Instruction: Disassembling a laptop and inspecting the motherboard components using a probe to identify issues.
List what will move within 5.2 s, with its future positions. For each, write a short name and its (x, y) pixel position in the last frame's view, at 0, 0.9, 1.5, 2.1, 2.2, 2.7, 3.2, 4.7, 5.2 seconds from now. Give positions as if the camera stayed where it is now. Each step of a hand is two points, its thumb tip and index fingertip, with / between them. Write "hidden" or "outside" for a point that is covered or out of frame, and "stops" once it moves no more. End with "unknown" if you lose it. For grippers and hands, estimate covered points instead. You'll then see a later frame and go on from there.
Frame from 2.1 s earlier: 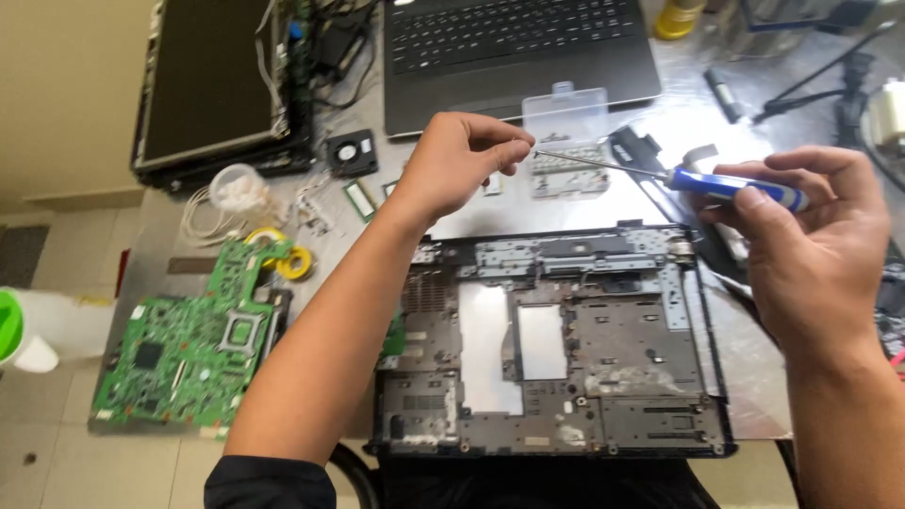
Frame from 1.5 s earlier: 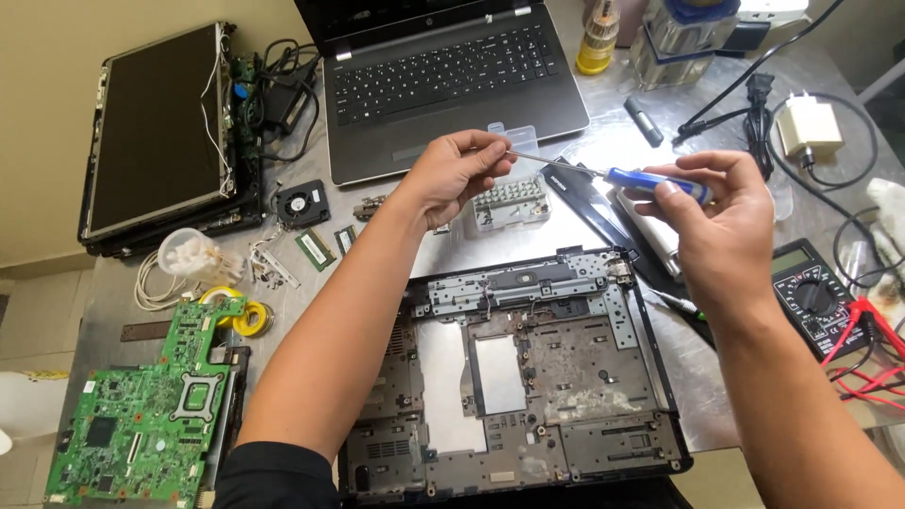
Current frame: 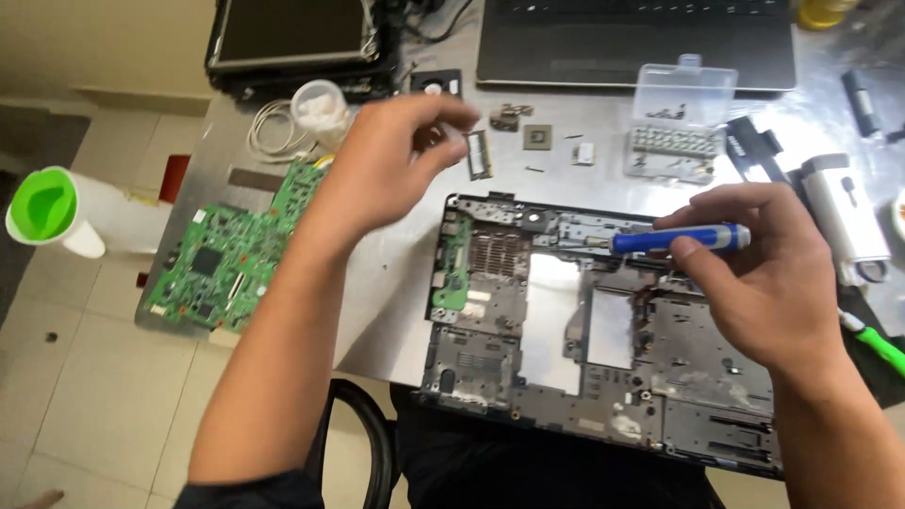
blue-handled screwdriver: (643, 242) (653, 231) (678, 237) (817, 266) (842, 276) outside outside (869, 377) (844, 353)
left hand: (463, 144)/(475, 122) (366, 274)/(368, 271) (475, 264)/(486, 238) (620, 173)/(625, 170) (650, 125)/(654, 124) (676, 80)/(696, 67) (450, 270)/(441, 221) (473, 375)/(464, 322) (462, 350)/(446, 282)
right hand: (677, 240)/(699, 206) (674, 215)/(705, 180) (718, 227)/(750, 183) outside outside outside (903, 406)/outside (859, 405)/(893, 384) (826, 366)/(828, 355)

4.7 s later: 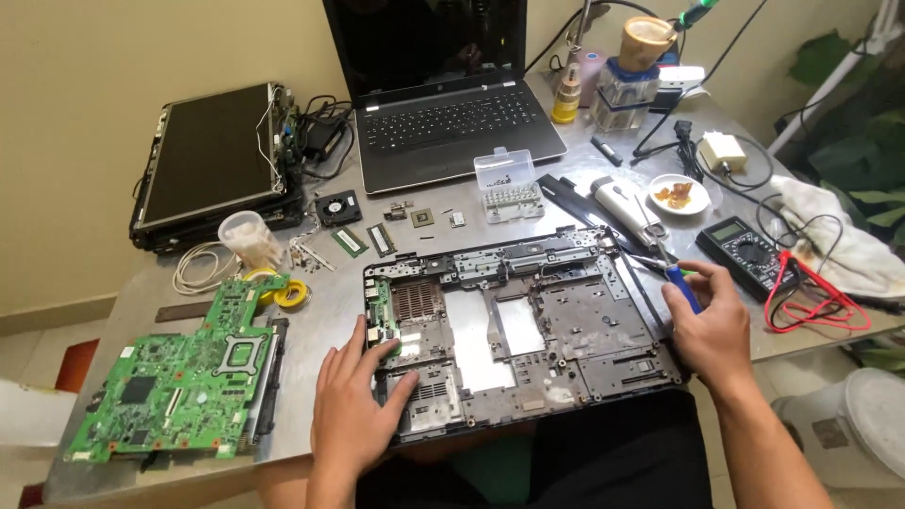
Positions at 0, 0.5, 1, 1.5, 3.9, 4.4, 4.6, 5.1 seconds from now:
blue-handled screwdriver: (677, 280) (660, 275) (654, 243) (650, 272) stops
white multi-socket adapter: (680, 78) (680, 78) hidden hidden (710, 63) (704, 64) stops
left hand: (416, 372)/(398, 342) (399, 348)/(374, 311) (392, 261)/(364, 239) (384, 269)/(366, 248) unknown
right hand: (668, 286)/(678, 267) (643, 274)/(642, 269) (629, 235)/(623, 232) (638, 256)/(644, 237) (705, 51)/(732, 37) (710, 65)/(731, 30) (683, 121)/(682, 103) (681, 125)/(687, 126)

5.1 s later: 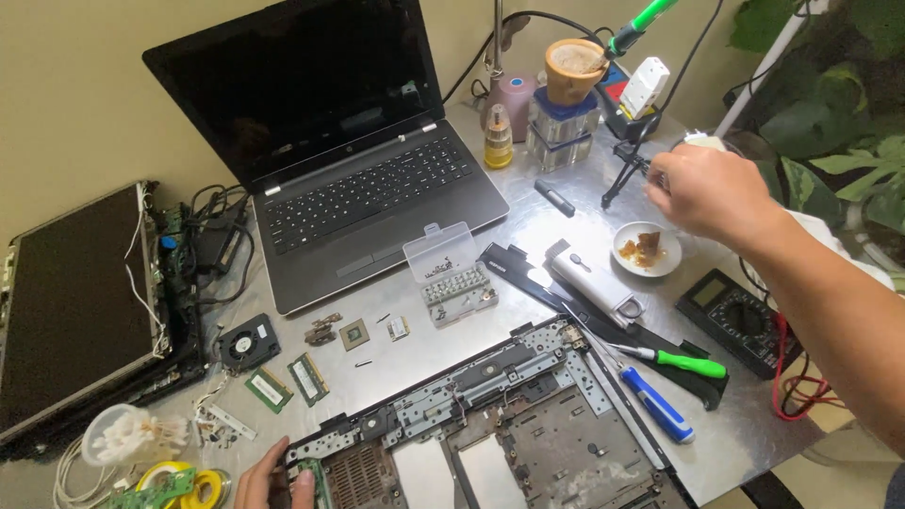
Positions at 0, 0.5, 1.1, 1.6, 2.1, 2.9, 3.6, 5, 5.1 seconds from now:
clear plastic screwdriver bit case: (450, 274) (450, 274) (450, 274) (450, 274) (450, 274) (450, 274) (443, 272) (384, 282) (384, 282)
dark gray folding knife: (554, 198) (542, 176) (534, 185) (667, 254) (619, 420) (460, 375) (416, 348) stops
left hand: (305, 463)/(285, 439) (306, 463)/(285, 436) (307, 464)/(286, 436) (295, 478)/(277, 447) outside/(338, 483) outside outside outside/(257, 506) outside/(258, 504)
right hand: (642, 192)/(649, 188) (554, 191)/(538, 166) (536, 186)/(535, 179) (610, 283)/(620, 262) (566, 451)/(561, 437) (443, 406)/(420, 374) (416, 317)/(403, 294) (498, 254)/(494, 215) (531, 262)/(528, 216)

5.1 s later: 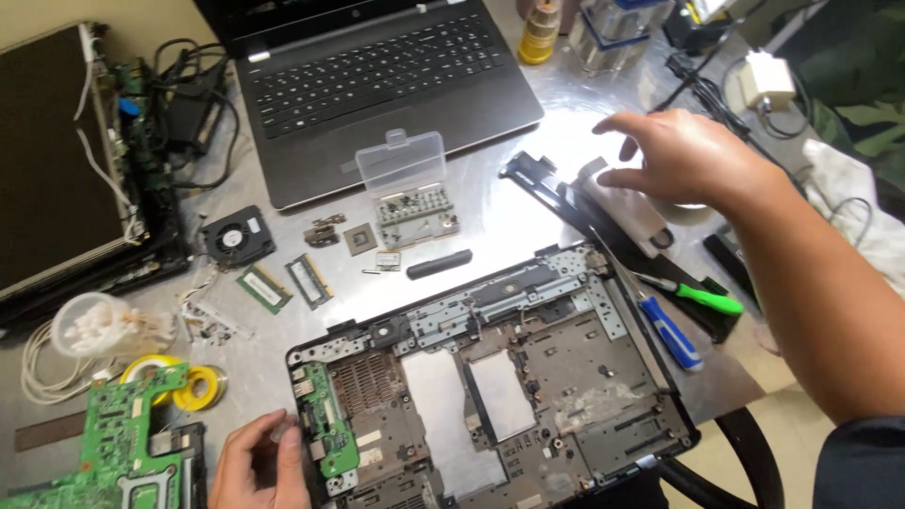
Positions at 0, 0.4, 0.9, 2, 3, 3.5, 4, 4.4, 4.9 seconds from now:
white and silver handheld device: (626, 208) (632, 185) (650, 174) (596, 169) (596, 169) (596, 169) (596, 169) (596, 169) (633, 180)
small clear blade packet: hidden hidden hidden hidden (815, 178) (604, 350) (620, 348) (740, 242) (774, 195)
left hand: (291, 425)/(281, 412) (292, 428)/(282, 412) (270, 439)/(283, 427) (331, 455)/(342, 455) (466, 391)/(450, 367) (580, 369)/(572, 344) (616, 360)/(611, 338) (591, 227)/(624, 190) (617, 179)/(653, 169)
right hand: (596, 184)/(596, 129) (619, 180)/(610, 145) (639, 179)/(633, 125) (662, 398)/(674, 349) (813, 191)/(822, 184) (598, 364)/(601, 342) (632, 347)/(625, 330) (742, 258)/(750, 200) (756, 208)/(804, 177)

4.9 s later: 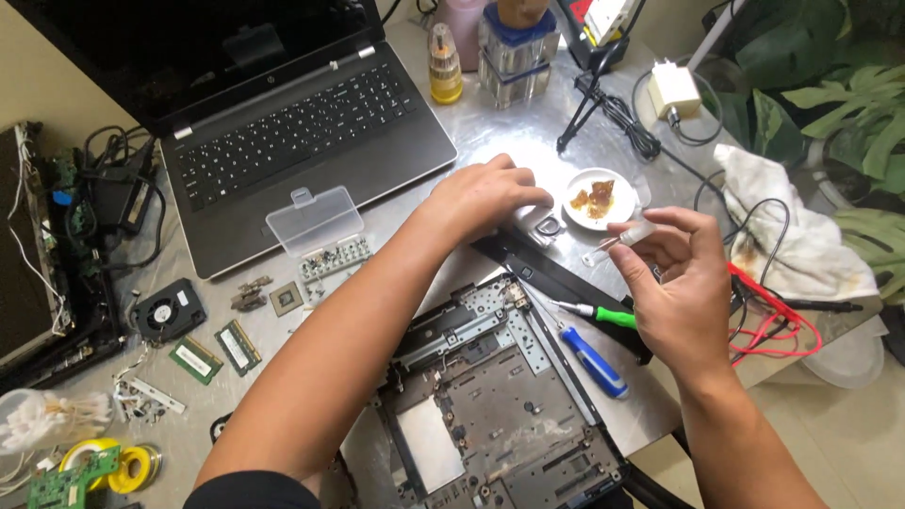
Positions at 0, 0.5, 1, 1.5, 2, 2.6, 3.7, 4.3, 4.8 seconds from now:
white and silver handheld device: (532, 216) (555, 224) (421, 239) (325, 321) (204, 371) (184, 373) (205, 390) (486, 156) (465, 152)
dark gray folding knife: (358, 319) (358, 319) (358, 319) (358, 319) (358, 319) (265, 335) (249, 371) hidden hidden
green-handled screwdriver: (604, 314) (604, 314) (604, 314) (609, 348) hidden hidden (579, 325) stops
long black plastic hinge cover: (552, 277) (552, 277) (552, 277) (525, 268) (493, 276) stops
left hand: (514, 218)/(545, 206) (544, 247)/(584, 189) (433, 283)/(437, 209) (346, 356)/(303, 277) (246, 381)/(175, 375) (192, 391)/(126, 378) (218, 417)/(153, 382) (170, 407)/(85, 379) (119, 407)/(55, 384)
right hand: (615, 247)/(652, 214) (603, 245)/(625, 230) (579, 297)/(569, 260) (559, 301)/(556, 267) (389, 317)/(376, 304) (257, 359)/(251, 333) (217, 407)/(220, 361) (496, 169)/(523, 152) (482, 180)/(503, 165)

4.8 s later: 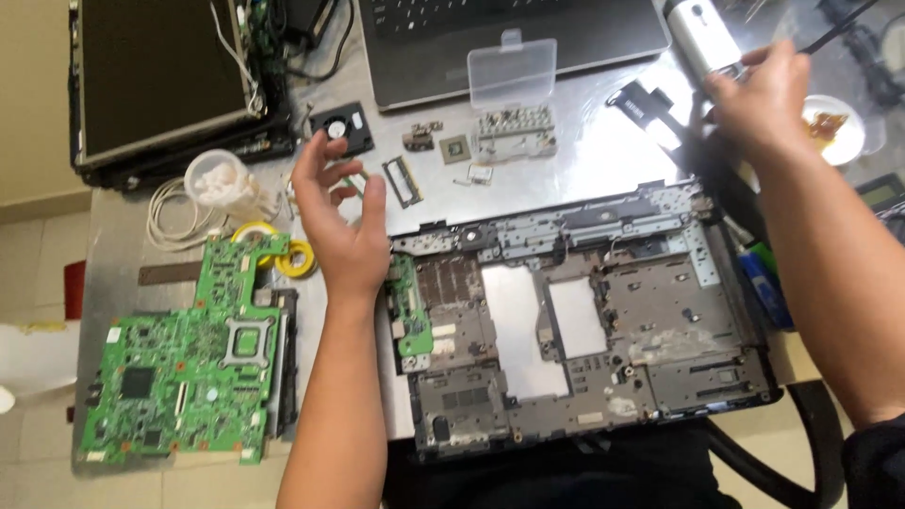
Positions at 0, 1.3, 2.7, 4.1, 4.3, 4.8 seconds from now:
white and silver handheld device: (704, 38) hidden hidden hidden (817, 314) hidden
dark gray folding knife: hidden hidden (591, 472) (599, 453) (598, 454) (595, 412)
left hand: (371, 177)/(324, 135) (450, 294)/(431, 263) outside outside outside outside
right hand: (714, 74)/(747, 62) (745, 258)/(731, 269) outside/(630, 505) outside outside/(627, 505) outside/(605, 506)

